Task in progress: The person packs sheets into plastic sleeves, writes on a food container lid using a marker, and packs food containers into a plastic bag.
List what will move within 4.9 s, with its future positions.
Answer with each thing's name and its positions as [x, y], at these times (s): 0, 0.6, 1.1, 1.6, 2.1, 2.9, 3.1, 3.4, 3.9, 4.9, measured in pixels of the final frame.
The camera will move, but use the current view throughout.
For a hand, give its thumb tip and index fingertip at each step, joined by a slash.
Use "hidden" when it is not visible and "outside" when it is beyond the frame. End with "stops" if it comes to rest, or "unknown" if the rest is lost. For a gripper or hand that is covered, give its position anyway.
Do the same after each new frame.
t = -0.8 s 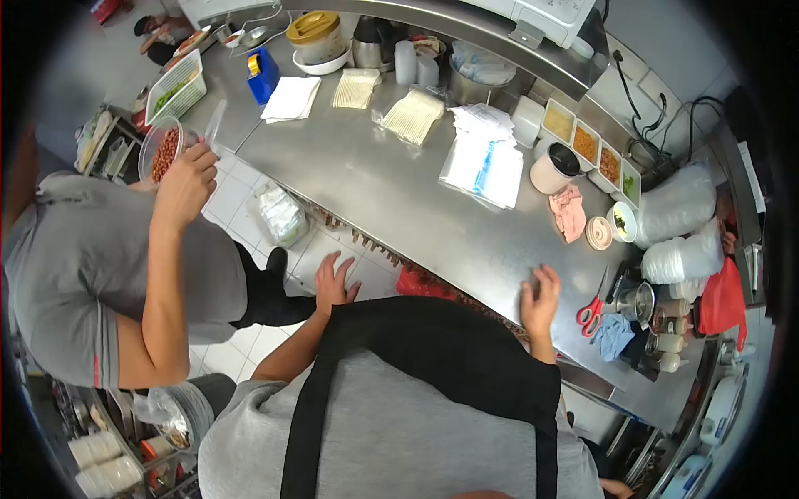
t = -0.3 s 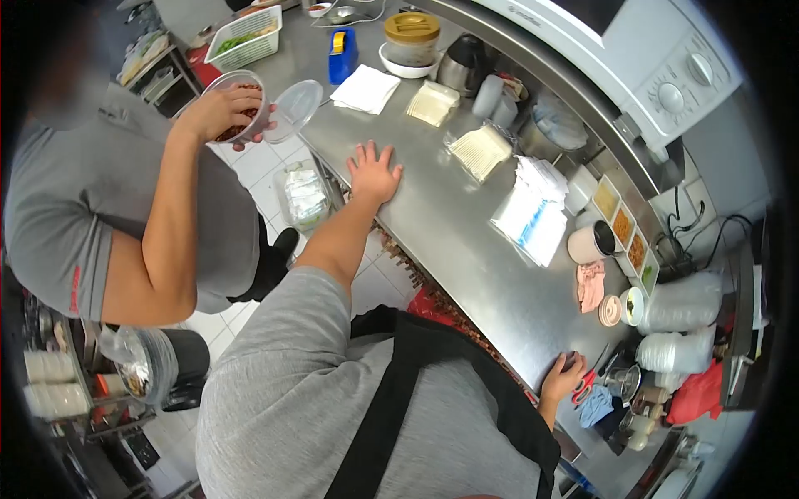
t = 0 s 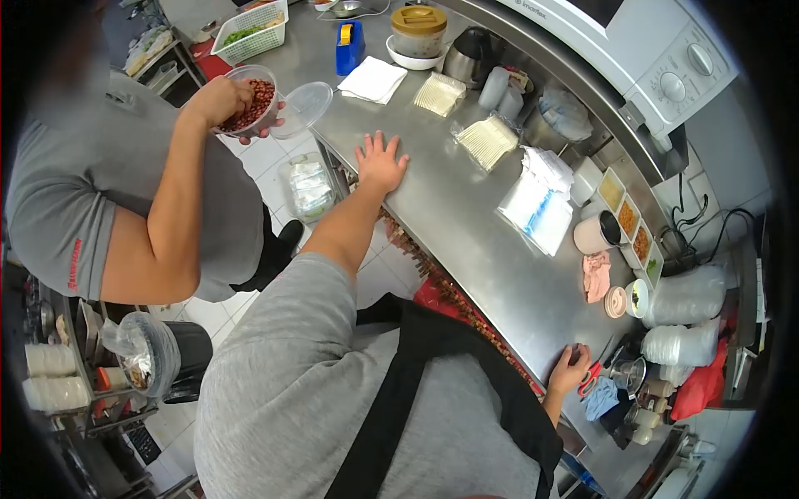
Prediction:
left hand: [403, 158]/[392, 138] [393, 136]/[382, 119] [394, 140]/[387, 127] [393, 144]/[388, 131] [399, 152]/[391, 144] [486, 260]/[484, 237] [508, 280]/[510, 258] [608, 403]/[624, 387] [615, 471]/[619, 464] [524, 294]/[525, 267]

